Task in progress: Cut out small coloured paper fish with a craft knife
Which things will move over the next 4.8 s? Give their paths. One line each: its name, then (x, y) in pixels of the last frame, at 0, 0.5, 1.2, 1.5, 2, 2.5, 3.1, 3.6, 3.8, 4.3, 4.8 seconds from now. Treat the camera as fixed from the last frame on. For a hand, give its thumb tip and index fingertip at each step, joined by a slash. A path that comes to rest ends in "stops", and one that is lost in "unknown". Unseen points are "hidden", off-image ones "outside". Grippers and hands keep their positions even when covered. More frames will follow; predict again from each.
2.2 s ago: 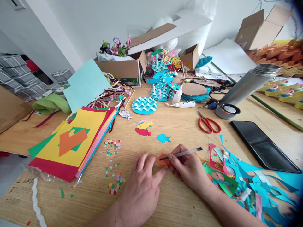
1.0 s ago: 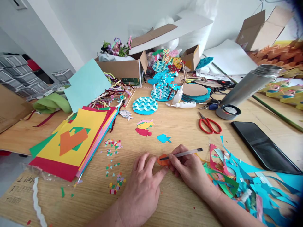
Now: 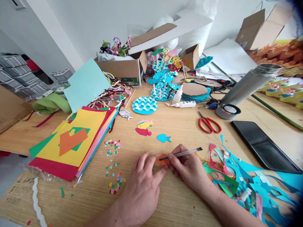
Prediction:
slim grey pen with black tip: (181, 154) (181, 154) (182, 153) (181, 153) (183, 153) (195, 156) (209, 174) (215, 169) (215, 169) (199, 162) (178, 166)
left hand: (153, 180)/(169, 166) (152, 181)/(169, 167) (152, 182)/(169, 168) (152, 181)/(169, 167) (152, 182)/(170, 167) (152, 181)/(169, 168) (152, 174)/(168, 168) (150, 155)/(147, 147) (141, 154)/(143, 145) (131, 160)/(136, 146) (129, 161)/(135, 149)
right hand: (167, 152)/(171, 159) (167, 152)/(172, 159) (168, 152)/(172, 159) (168, 152)/(172, 159) (168, 152)/(173, 158) (178, 152)/(181, 158) (194, 163)/(186, 154) (204, 159)/(193, 152) (204, 158)/(195, 151) (186, 158)/(182, 154) (173, 163)/(166, 161)

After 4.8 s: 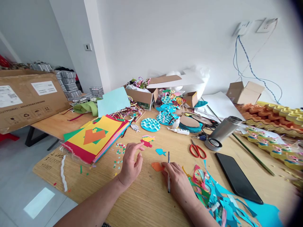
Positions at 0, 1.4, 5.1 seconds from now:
slim grey pen with black tip: (169, 172) (174, 172) (168, 161)
orange paper fish: (157, 166) (155, 168) (147, 144)
left hand: (138, 152)/(144, 144) (149, 166)/(155, 154) (159, 191)/(159, 189)
right hand: (165, 169)/(160, 167) (163, 172)/(163, 164) (163, 163)/(156, 158)

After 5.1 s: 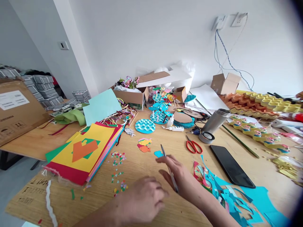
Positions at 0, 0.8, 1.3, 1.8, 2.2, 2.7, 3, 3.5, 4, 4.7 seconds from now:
slim grey pen with black tip: (169, 168) (177, 173) (178, 166) (179, 165) (177, 169) stops
blue paper fish: (159, 154) (160, 170) stops
left hand: (165, 203)/(164, 200) (156, 183)/(160, 178) (158, 187)/(161, 183) (159, 188)/(162, 181) stops
right hand: (165, 171)/(157, 166) (170, 169)/(164, 168) (172, 160)/(165, 163) (172, 160)/(166, 164) (164, 166)/(167, 170) stops

